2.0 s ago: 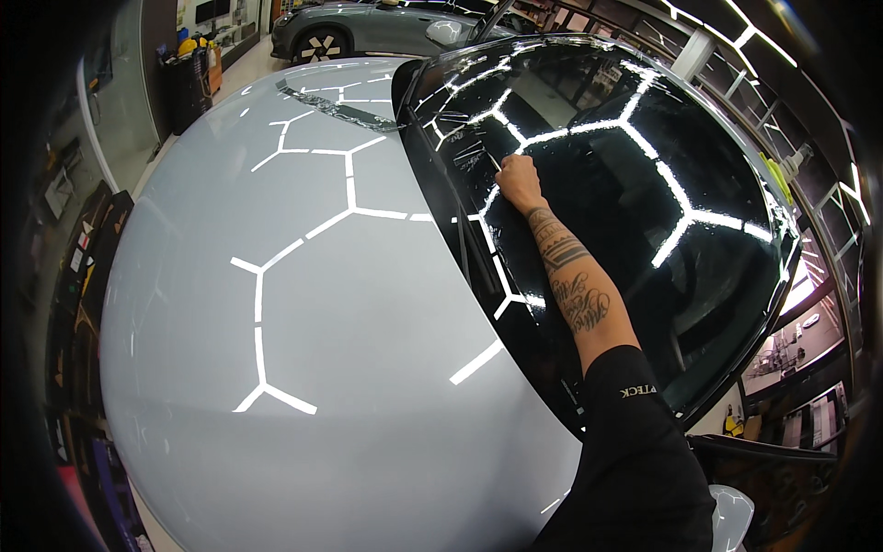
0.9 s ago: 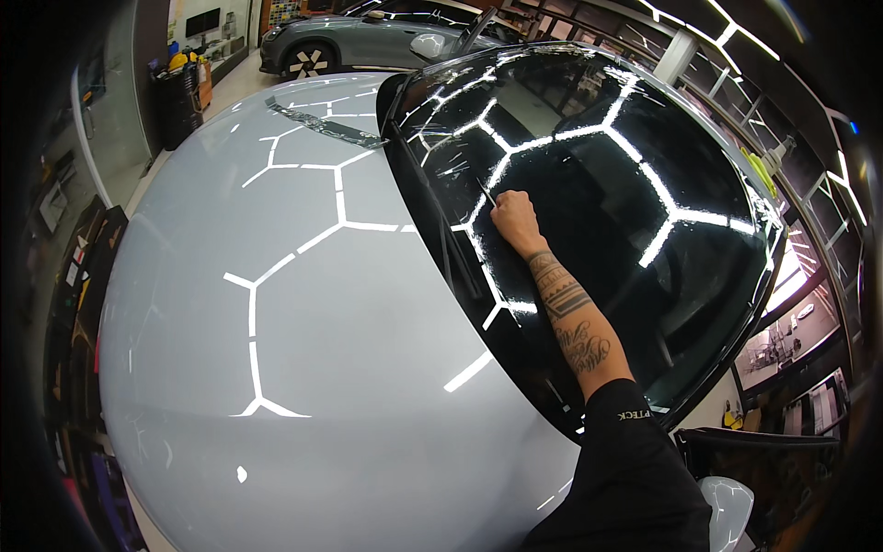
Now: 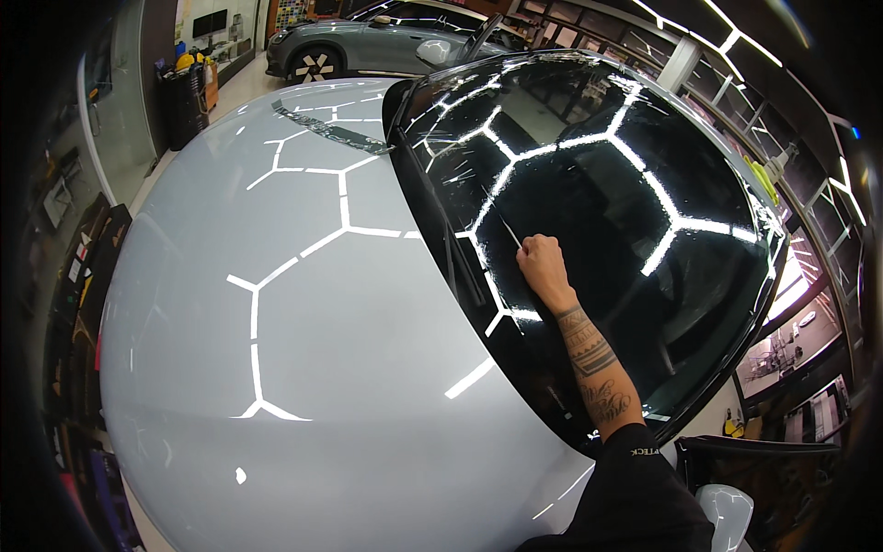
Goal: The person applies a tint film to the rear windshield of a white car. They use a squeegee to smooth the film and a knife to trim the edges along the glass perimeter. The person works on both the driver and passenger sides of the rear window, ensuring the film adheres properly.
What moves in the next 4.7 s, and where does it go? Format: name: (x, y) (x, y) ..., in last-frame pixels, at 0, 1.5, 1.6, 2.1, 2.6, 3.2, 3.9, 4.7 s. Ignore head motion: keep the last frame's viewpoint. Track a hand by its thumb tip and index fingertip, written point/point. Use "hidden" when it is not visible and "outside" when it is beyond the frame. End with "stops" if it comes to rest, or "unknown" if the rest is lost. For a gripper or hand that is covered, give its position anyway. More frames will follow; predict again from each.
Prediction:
slim metal utility knife: (513, 237) (592, 352) (598, 361) (616, 392) (625, 401) (634, 419) (661, 427) (683, 426)
left hand: outside outside outside outside outside (578, 478)/(580, 472) (617, 434)/(623, 424) (611, 428)/(615, 427)
right hand: (523, 250)/(529, 254) (600, 367)/(603, 368) (607, 375)/(612, 380) (623, 408)/(627, 410) (629, 414)/(633, 415) (643, 433)/(642, 432) (673, 435)/(678, 433) (697, 430)/(704, 428)

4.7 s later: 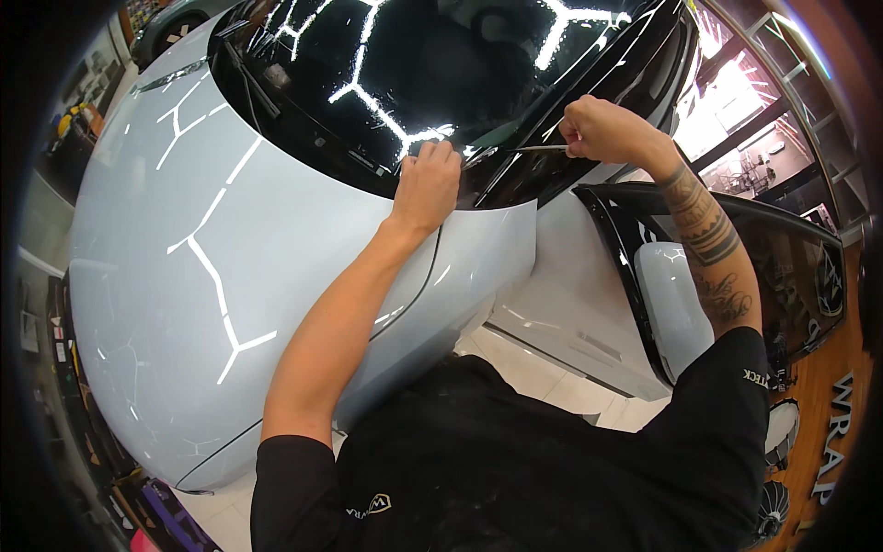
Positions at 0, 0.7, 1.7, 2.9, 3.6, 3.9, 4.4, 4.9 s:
slim metal utility knife: (546, 148) outside (479, 159) (159, 411) (167, 428) (168, 423) (162, 384) (398, 484)
left hand: (449, 175)/(452, 171) (281, 153)/(276, 157) unknown
right hand: (573, 151)/(583, 147) outside/(638, 4) (482, 201)/(445, 190) (181, 243)/(187, 235) (231, 77)/(238, 65) (232, 91)/(243, 74) (229, 171)/(228, 151) (497, 502)/(487, 500)

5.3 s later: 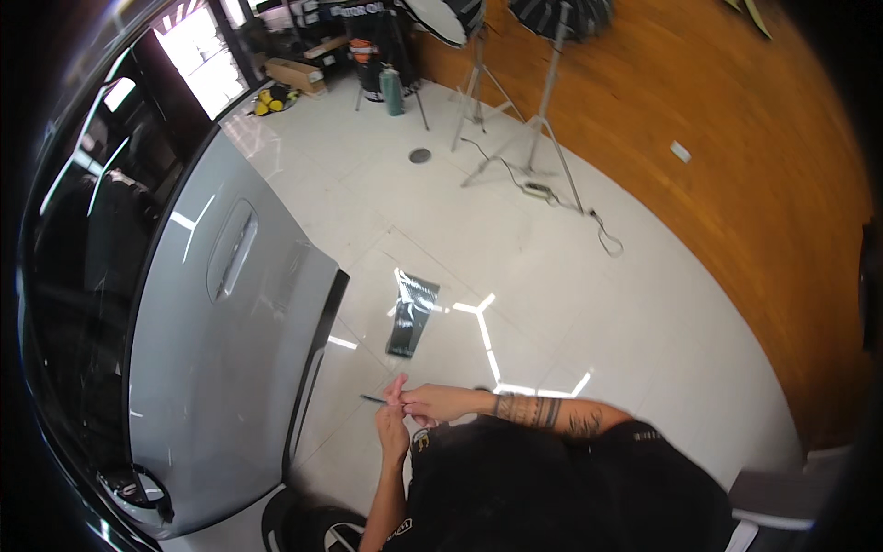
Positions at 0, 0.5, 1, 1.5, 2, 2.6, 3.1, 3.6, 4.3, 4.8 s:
slim metal utility knife: (384, 402) (480, 189) (406, 108) (290, 114) (200, 182) (122, 320) hidden hidden hidden hidden
left hand: (391, 401)/(405, 386) (258, 138)/(255, 123) (320, 119)/(320, 121) (251, 143)/(247, 147) (196, 193)/(194, 202) (96, 318)/(96, 328) unknown
right hand: (405, 409)/(411, 419) (489, 197)/(483, 203) (414, 112)/(411, 116) (298, 111)/(296, 116) (207, 174)/(206, 180) (125, 308)/(126, 314) unknown

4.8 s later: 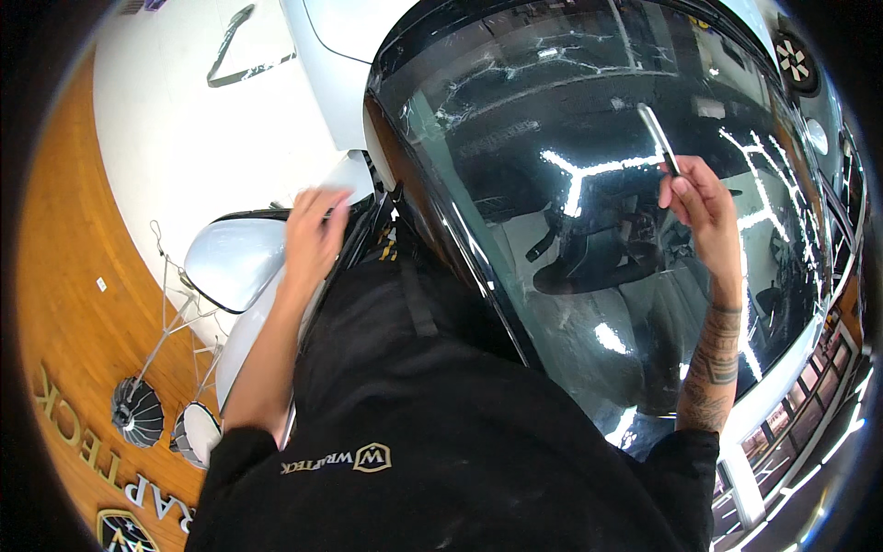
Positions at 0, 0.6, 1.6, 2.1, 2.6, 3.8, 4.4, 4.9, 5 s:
slim metal utility knife: (660, 141) (471, 111) (419, 131) (413, 133) (414, 141) (438, 180) (453, 209) (472, 242) (476, 250)
left hand: (341, 205)/(344, 192) (408, 128)/(366, 83) (416, 131)/(380, 86) (416, 130)/(382, 84) (414, 129)/(380, 82) (411, 127)/(377, 82) (408, 124)/(375, 82) stops
right hand: (673, 178)/(660, 169) (492, 130)/(495, 137) (426, 150)/(431, 146) (416, 156)/(420, 157) (417, 161)/(422, 163) (447, 193)/(462, 200) (465, 226)/(480, 238) (480, 265)/(491, 272) (485, 276)/(496, 282)

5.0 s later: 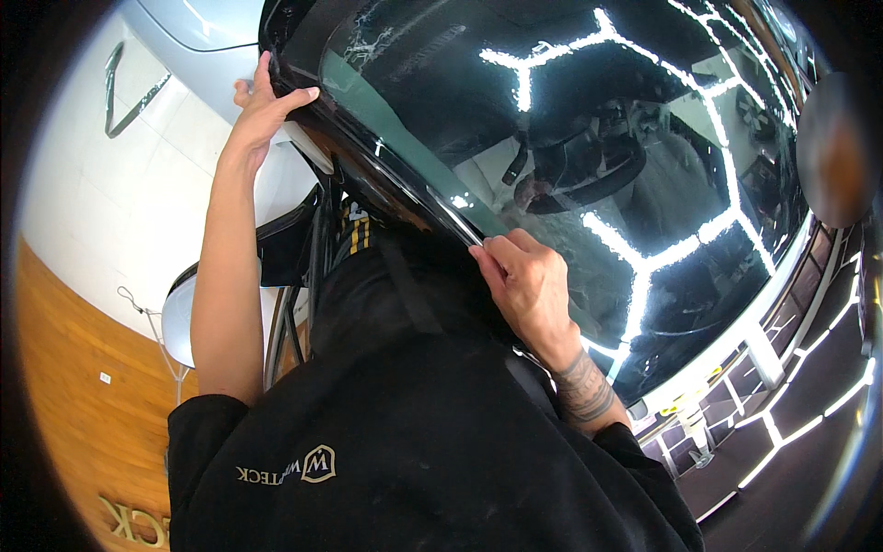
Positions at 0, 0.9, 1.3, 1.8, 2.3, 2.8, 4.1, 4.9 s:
slim metal utility knife: (459, 224) (531, 289) (539, 303) (571, 338) (593, 363) (605, 381) (663, 385) (778, 322)
left hand: (317, 91)/(262, 58) (444, 250)/(464, 240) (463, 267)/(480, 253) (463, 261)/(468, 239) (458, 258)/(464, 233) (455, 254)/(453, 223) (431, 248)/(418, 220) (581, 388)/(620, 369)
right hand: (479, 251)/(493, 254) (546, 319)/(560, 327) (553, 333)/(563, 338) (583, 362)/(590, 367) (602, 384)/(610, 386) (614, 399)/(621, 396) (679, 386)/(682, 384) (768, 337)/(765, 329)

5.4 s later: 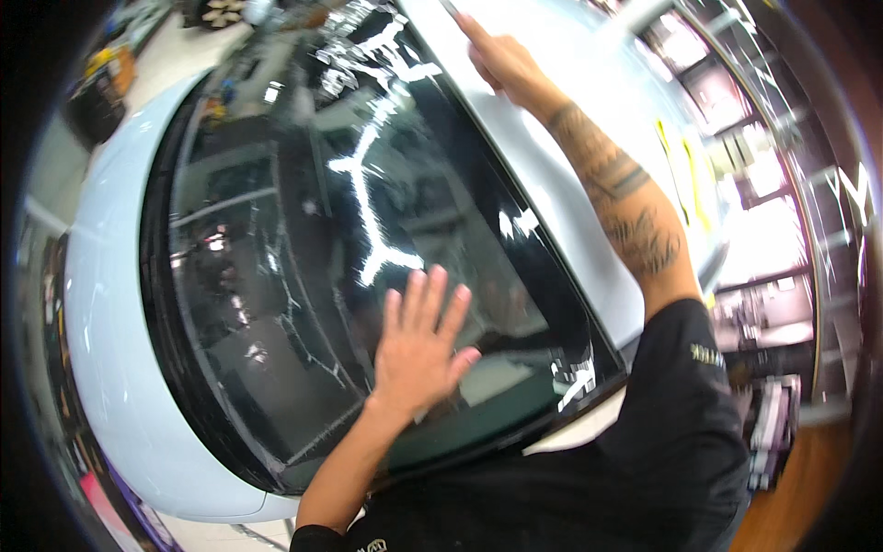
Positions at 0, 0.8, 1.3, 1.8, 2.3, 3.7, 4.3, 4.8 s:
slim metal utility knife: (451, 11) (589, 322) (598, 319) (670, 292) (578, 163) (325, 18) hidden hidden
left hand: (474, 354)/(461, 289) (516, 388)/(506, 317) (519, 384)/(487, 302) (605, 439)/(617, 363) (507, 336)/(501, 278) (243, 440)/(229, 433) (245, 447)/(230, 439) (247, 456)/(233, 449)
right hand: (461, 24)/(477, 68) (575, 347)/(581, 337) (577, 344)/(579, 361) (667, 322)/(667, 319) (602, 199)/(592, 187) (333, 14)/(337, 11) (316, 23)/(309, 30) (316, 25)/(308, 34)

